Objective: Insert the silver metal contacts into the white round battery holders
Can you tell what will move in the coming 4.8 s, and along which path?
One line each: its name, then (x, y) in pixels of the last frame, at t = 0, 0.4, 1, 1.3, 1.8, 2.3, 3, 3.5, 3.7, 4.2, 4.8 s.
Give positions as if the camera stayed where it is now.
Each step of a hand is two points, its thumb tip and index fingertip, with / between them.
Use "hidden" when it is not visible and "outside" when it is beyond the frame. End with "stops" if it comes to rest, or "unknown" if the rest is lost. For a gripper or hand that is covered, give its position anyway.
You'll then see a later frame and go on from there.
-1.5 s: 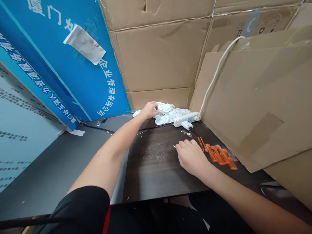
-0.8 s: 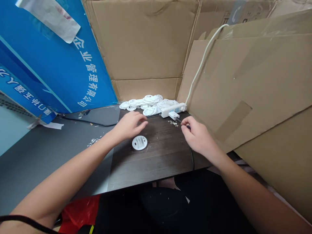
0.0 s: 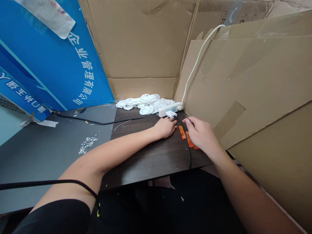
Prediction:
thin metal pin tool: (181, 123) (181, 124) (146, 133) (137, 152) (136, 148) (135, 145) hidden hidden hidden hidden hidden
small bunch of silver metal contacts: (166, 130) (163, 134) (149, 136) stops
left hand: (176, 126)/(176, 123) (159, 134)/(164, 135) (83, 141)/(87, 137) (79, 151)/(83, 150) (81, 197)/(88, 188) (111, 139)/(112, 138) (131, 137)/(133, 139) (132, 138)/(132, 139) (132, 138)/(132, 139) (132, 139)/(132, 142) (129, 154)/(134, 140)
right hand: (187, 121)/(183, 123) (181, 125)/(176, 126) (151, 132)/(149, 130) (137, 149)/(135, 138) (134, 151)/(136, 135) (131, 155)/(135, 141) stops

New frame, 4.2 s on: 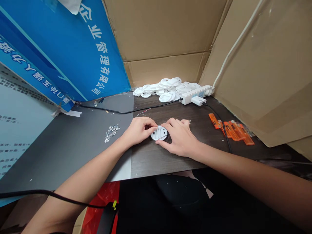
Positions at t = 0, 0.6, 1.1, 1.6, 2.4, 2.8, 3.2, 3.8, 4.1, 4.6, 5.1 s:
white round battery holder: (159, 133) (159, 133) (160, 134) (159, 133) (161, 133) (164, 130) (164, 129) (160, 127) (164, 130) (164, 131) (157, 127)
left hand: (157, 128)/(156, 130) (156, 143)/(159, 129) (157, 142)/(159, 130) (160, 149)/(160, 122) (162, 144)/(160, 128) (163, 140)/(164, 124) (164, 139)/(163, 122) (162, 137)/(162, 118) (162, 143)/(164, 120) (161, 144)/(168, 122) (157, 132)/(162, 121)
right hand: (157, 141)/(161, 130) (156, 143)/(160, 129) (156, 145)/(159, 129) (177, 121)/(174, 119) (167, 121)/(167, 122) (164, 123)/(161, 123) (164, 124)/(164, 124) (166, 125)/(160, 126) (165, 123)/(166, 122) (165, 126)/(168, 126) (174, 120)/(165, 113)

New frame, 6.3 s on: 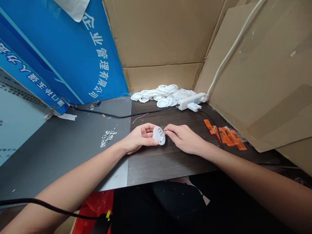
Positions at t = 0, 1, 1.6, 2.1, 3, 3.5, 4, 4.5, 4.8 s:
left hand: (159, 144)/(158, 130) (159, 143)/(158, 131) (160, 140)/(161, 128) (162, 140)/(163, 130) stops
right hand: (166, 131)/(164, 135) (166, 133)/(162, 137) (167, 132)/(158, 129) (166, 132)/(158, 130) (170, 133)/(159, 133) (172, 135)/(161, 137) (173, 135)/(161, 137) (172, 135)/(164, 136) (171, 134)/(164, 135)

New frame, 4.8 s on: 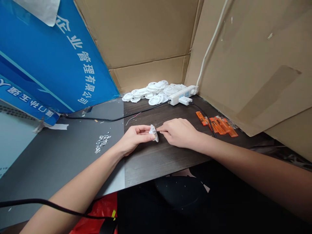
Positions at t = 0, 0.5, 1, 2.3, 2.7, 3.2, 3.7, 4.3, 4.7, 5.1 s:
white round battery holder: (154, 133) (154, 133) (154, 133) (153, 134) (151, 130) (155, 129) (153, 132) (96, 141) hidden hidden
thin metal pin tool: (159, 131) (159, 133) (159, 132) (159, 133) (161, 123) (164, 128) hidden hidden hidden hidden
left hand: (155, 138)/(156, 130) (155, 140)/(156, 130) (155, 139)/(155, 130) (156, 140)/(156, 131) (151, 137)/(151, 124) (153, 135)/(153, 124) (150, 135)/(152, 131) (94, 150)/(93, 144) unknown
right hand: (164, 131)/(158, 133) (165, 133)/(159, 136) (165, 131)/(159, 136) (165, 133)/(160, 138) (159, 129)/(158, 132) (163, 129)/(161, 128) (161, 133)/(154, 130) (162, 131)/(157, 117) (177, 122)/(176, 116) (181, 119)/(180, 114)

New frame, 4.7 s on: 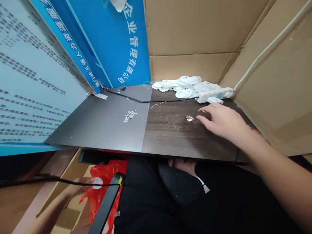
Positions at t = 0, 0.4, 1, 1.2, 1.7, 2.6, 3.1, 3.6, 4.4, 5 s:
white round battery holder: hidden hidden (158, 83) (157, 82) (170, 121) (169, 122) (168, 124) (170, 125) (174, 121) (173, 130)
thin metal pin tool: hidden hidden hidden hidden hidden (190, 110) (176, 114) (181, 114) (189, 112) hidden
right hand: (199, 115)/(200, 111) (204, 113)/(204, 110) (190, 122)/(195, 116) (191, 120)/(194, 116) (191, 118)/(189, 116) (171, 114)/(172, 115) (175, 115)/(170, 113) (175, 120)/(170, 121) (174, 117)/(175, 117) (174, 123)/(174, 126)

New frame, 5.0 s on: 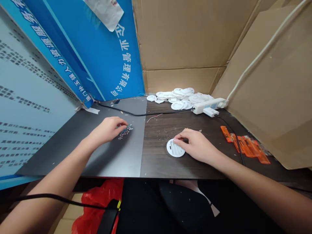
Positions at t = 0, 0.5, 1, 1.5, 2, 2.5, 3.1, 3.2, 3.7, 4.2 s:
white round battery holder: (175, 148) (173, 145) (174, 145) (175, 145) (175, 144) (176, 140) stops
left hand: (130, 127)/(129, 128) (128, 132)/(128, 133) (126, 130)/(126, 129) (123, 130)/(124, 129) (121, 128)/(121, 127) (172, 127)/(177, 127) (171, 131)/(171, 131) (172, 131)/(172, 132) (172, 133)/(172, 135) (171, 141)/(174, 140)
right hand: (175, 139)/(175, 142) (172, 153)/(172, 136) (172, 153)/(172, 136) (173, 152)/(172, 136) (173, 153)/(172, 135) (173, 150)/(172, 133) stops

